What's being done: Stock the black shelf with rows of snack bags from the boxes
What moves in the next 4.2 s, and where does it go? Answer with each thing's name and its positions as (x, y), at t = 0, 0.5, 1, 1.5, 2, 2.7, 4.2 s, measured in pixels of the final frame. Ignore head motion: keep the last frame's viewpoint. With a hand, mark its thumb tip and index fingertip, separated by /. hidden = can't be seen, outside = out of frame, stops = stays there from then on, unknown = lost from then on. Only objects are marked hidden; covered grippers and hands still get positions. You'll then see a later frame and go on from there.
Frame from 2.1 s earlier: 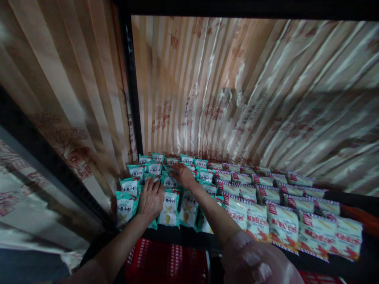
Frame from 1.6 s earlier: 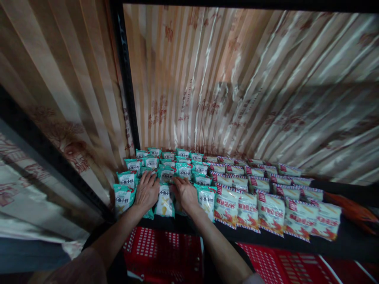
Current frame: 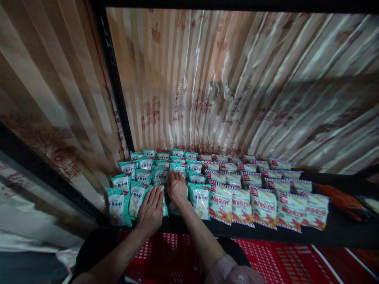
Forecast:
left hand: (162, 205)/(165, 193) (165, 171)/(168, 167) (163, 161)/(163, 164) (162, 161)/(163, 165) (162, 161)/(162, 165) (166, 161)/(166, 164) (172, 161)/(175, 163)
right hand: (169, 180)/(169, 170) (168, 181)/(167, 173) (168, 181)/(166, 175) (172, 161)/(170, 157) (165, 153)/(168, 156) (169, 148)/(170, 153) (186, 157)/(185, 156)

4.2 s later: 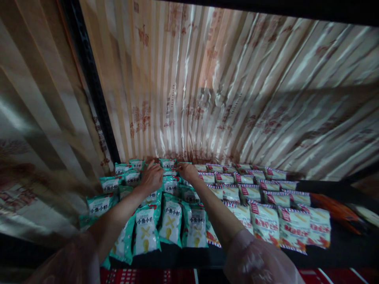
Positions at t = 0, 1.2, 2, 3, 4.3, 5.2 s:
left hand: (162, 175)/(165, 176) (163, 177)/(165, 182) (176, 224)/(180, 223) (175, 248)/(182, 235) (191, 251)/(201, 237) (195, 247)/(200, 231)
right hand: (178, 168)/(177, 167) (176, 180)/(172, 180) (172, 198)/(171, 199) (212, 238)/(209, 224) (199, 245)/(201, 225) (197, 191)/(194, 192)

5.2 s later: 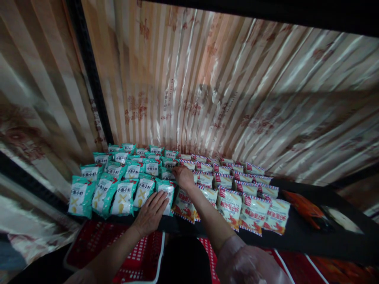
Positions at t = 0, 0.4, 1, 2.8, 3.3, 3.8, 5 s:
left hand: (162, 211)/(169, 200) (164, 213)/(171, 202) (164, 213)/(171, 201) (165, 212)/(172, 200) (166, 212)/(172, 200) (165, 213)/(172, 201) (180, 218)/(188, 208)
right hand: (174, 171)/(173, 173) (171, 169)/(171, 171) (175, 163)/(175, 163) (168, 153)/(173, 152) (168, 154)/(171, 152) (198, 170)/(195, 164) (194, 207)/(194, 195)

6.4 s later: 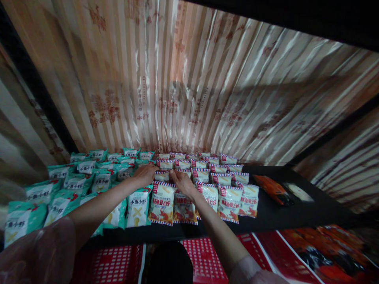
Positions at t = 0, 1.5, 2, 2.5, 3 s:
right hand: (171, 170)/(171, 180) (171, 160)/(170, 162) (167, 161)/(167, 159) (165, 161)/(166, 161) (166, 152)/(165, 155)

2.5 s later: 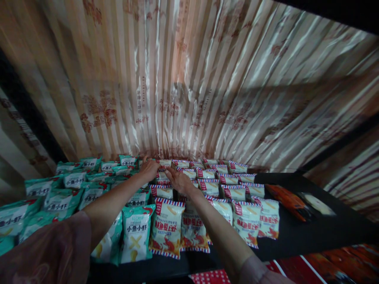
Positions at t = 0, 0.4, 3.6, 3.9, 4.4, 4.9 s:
red and white striped snack bag: (194, 230) (194, 230) (198, 240) (201, 249) (206, 247) (194, 230)
left hand: (156, 170)/(157, 173) (158, 165)/(158, 168) (222, 261)/(213, 236) outside/(221, 253) outside/(225, 248) (210, 253)/(202, 221)
right hand: (167, 172)/(167, 171) (168, 160)/(167, 164) (225, 242)/(213, 237) outside/(233, 281) (264, 279)/(243, 267) (211, 224)/(200, 215)

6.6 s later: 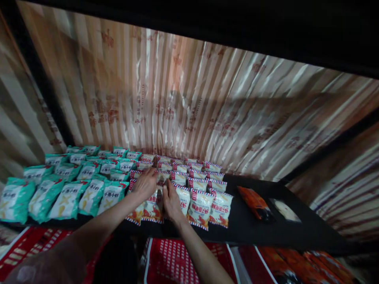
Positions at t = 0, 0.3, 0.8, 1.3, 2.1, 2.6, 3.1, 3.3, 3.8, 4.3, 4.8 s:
left hand: (154, 180)/(159, 177) (156, 172)/(158, 174) (155, 173)/(157, 175) (154, 173)/(159, 172) (152, 171)/(159, 171) (150, 171)/(157, 171) (150, 171)/(157, 171) (150, 171)/(157, 171) (153, 169)/(159, 168) (159, 164)/(160, 163) (160, 164)/(160, 161)
right hand: (165, 187)/(166, 180) (160, 182)/(162, 174) (158, 180)/(163, 173) (159, 179)/(164, 173) (159, 179)/(162, 174) (159, 178)/(160, 173) (158, 179)/(160, 173) (158, 180)/(161, 173) (156, 179)/(166, 170) (156, 178)/(167, 170) (159, 176)/(167, 169)

